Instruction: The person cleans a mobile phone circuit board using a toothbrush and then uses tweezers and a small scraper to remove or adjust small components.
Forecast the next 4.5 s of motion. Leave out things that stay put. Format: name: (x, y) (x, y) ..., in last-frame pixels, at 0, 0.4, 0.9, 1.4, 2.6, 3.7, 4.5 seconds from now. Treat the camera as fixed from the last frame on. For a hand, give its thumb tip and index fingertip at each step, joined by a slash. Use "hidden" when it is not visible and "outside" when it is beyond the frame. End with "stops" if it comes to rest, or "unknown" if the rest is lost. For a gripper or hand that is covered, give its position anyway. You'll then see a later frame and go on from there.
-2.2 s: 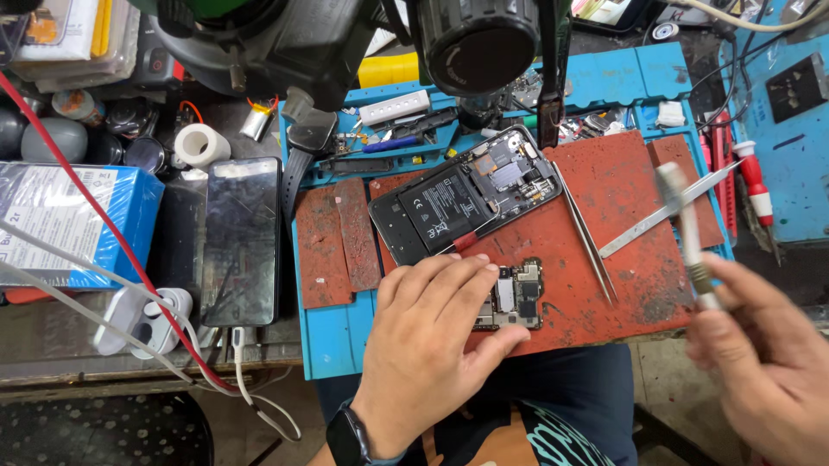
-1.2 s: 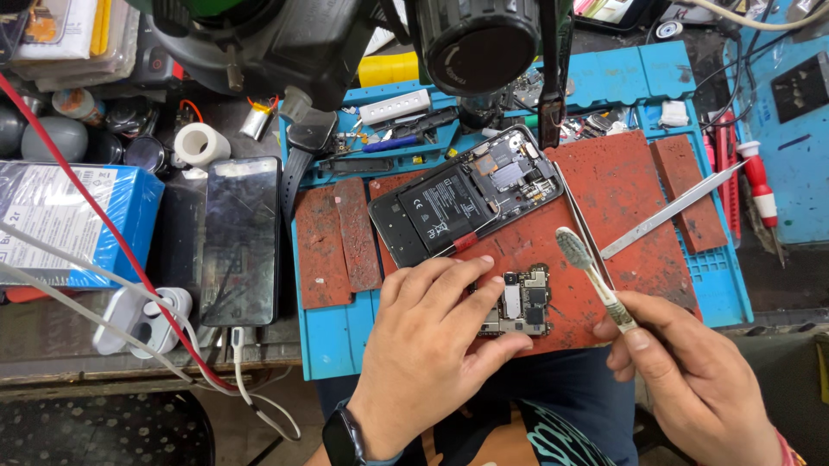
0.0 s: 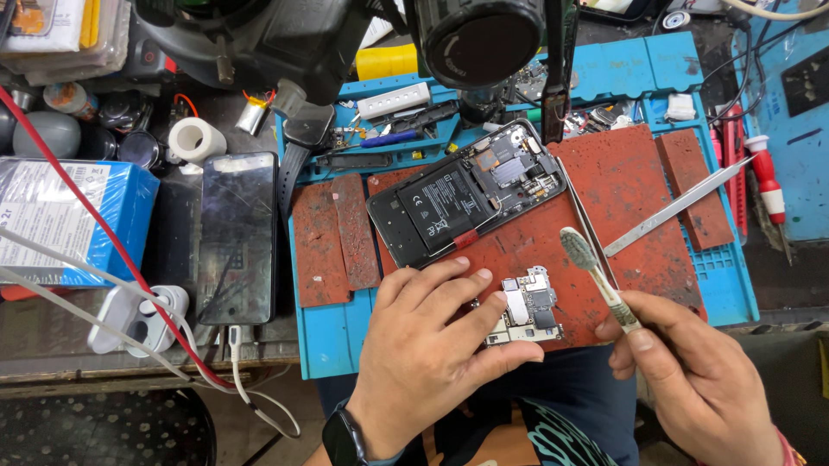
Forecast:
white and green toothbrush: (615, 302) (619, 314) (608, 360) (615, 365) (591, 372) (667, 366) (572, 353)
right hand: (640, 338)/(620, 300) (636, 369)/(626, 303) (621, 403)/(612, 341) (639, 424)/(617, 355) (608, 434)/(583, 356) (676, 424)/(671, 353) (593, 421)/(575, 341)

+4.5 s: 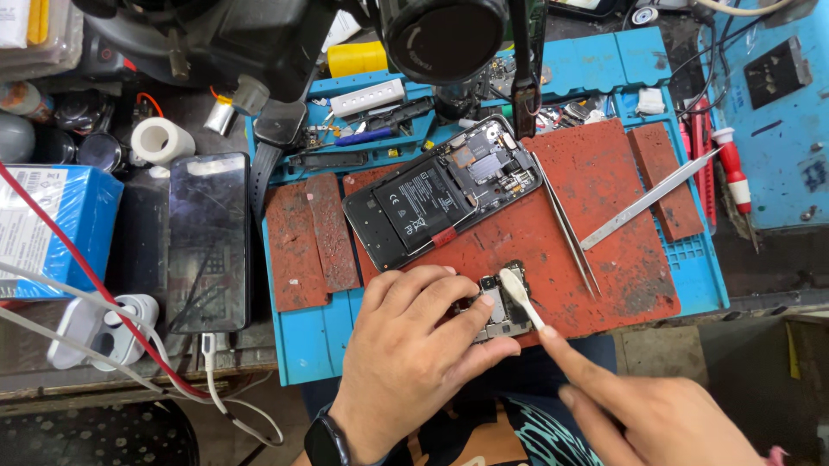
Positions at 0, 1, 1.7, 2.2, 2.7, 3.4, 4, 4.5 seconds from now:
white and green toothbrush: (554, 347) (568, 347) (578, 357) (695, 265) (605, 185) stops
metal tweezers: (565, 224) (565, 224) (565, 224) (565, 224) (565, 224) (567, 218) (682, 286) (632, 335)
left hand: (510, 353)/(488, 302) (509, 355)/(484, 306) (509, 355)/(485, 309) (509, 357)/(484, 308) (507, 357)/(483, 317) (509, 360)/(486, 320) (510, 355)/(493, 302) (515, 358)/(492, 305)
right hand: (575, 412)/(558, 334) (599, 404)/(568, 333) (601, 416)/(575, 346) (698, 324)/(713, 259) (662, 281)/(694, 218) (583, 285)/(600, 243) (608, 313)/(632, 283) (570, 319)/(582, 314)

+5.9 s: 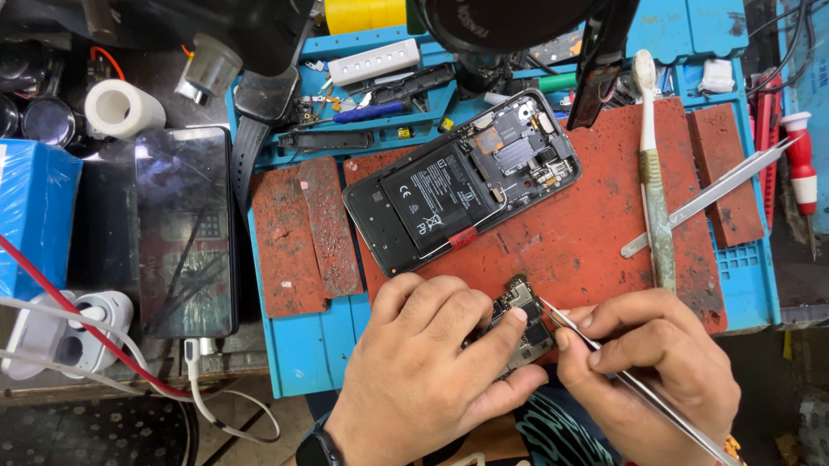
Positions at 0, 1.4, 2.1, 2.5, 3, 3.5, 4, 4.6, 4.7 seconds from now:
phone circuit board: (513, 329) (510, 332) (512, 330) (511, 332) (514, 334) (520, 334) (534, 328) (530, 323) (530, 321)
metal tweezers: (641, 388) (665, 388) (645, 390) (654, 394) (653, 393) (722, 387) (719, 393) (722, 407) (720, 405)
right hand: (561, 334)/(604, 356) (569, 324)/(608, 357) (560, 323)/(599, 358) (565, 325)/(605, 360) (561, 325)/(600, 355) (626, 327)/(672, 303) (630, 349)/(679, 318) (629, 359)/(669, 329) (627, 358)/(672, 326)

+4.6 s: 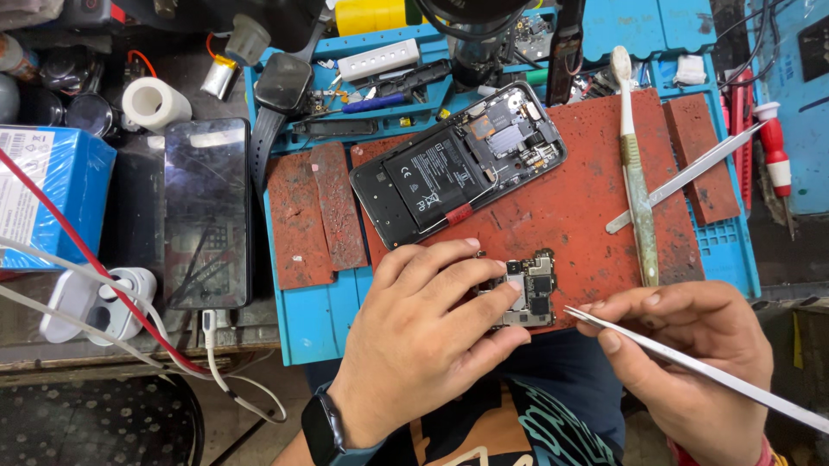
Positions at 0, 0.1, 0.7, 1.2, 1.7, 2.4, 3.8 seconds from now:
metal tweezers: (700, 368) (698, 366) (670, 385) (623, 394) (627, 384) (650, 385) (683, 376)
right hand: (615, 331)/(650, 300) (613, 331)/(652, 297) (601, 334)/(632, 338) (565, 351)/(596, 369) (565, 339)/(597, 352) (578, 346)/(602, 358) (603, 352)/(621, 346)

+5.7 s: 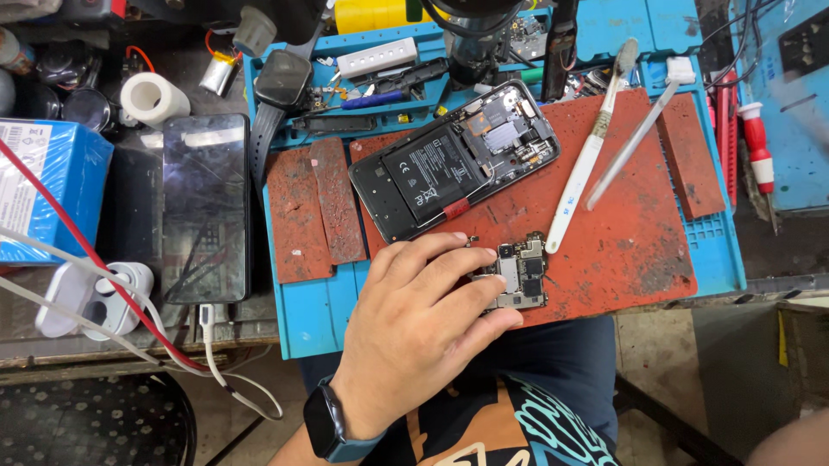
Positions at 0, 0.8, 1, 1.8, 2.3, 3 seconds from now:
long flat metal tweezers: hidden (692, 289) (685, 287) (681, 290) (682, 289) (682, 305)
right hand: (796, 222)/(802, 203) (656, 308)/(659, 284) (646, 307)/(650, 285) (640, 308)/(647, 284) (644, 309)/(646, 285) (626, 331)/(650, 297)

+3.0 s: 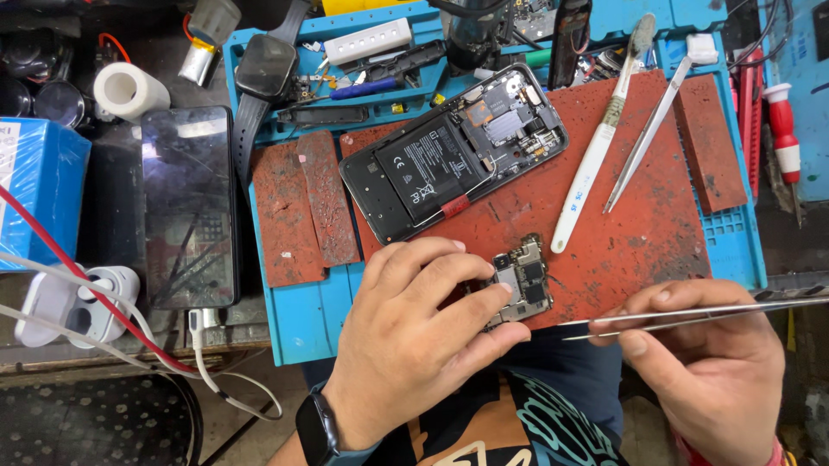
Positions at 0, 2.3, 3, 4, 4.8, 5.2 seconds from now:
phone circuit board: (512, 283) hidden (498, 290) (490, 293) stops
long flat metal tweezers: (700, 315) (690, 305) (688, 363) (625, 378) (626, 379) (646, 370)
right hand: (634, 333)/(663, 299) (629, 315)/(667, 281) (619, 326)/(706, 307) (577, 333)/(633, 322) (576, 335)/(633, 324) (594, 330)/(624, 316)

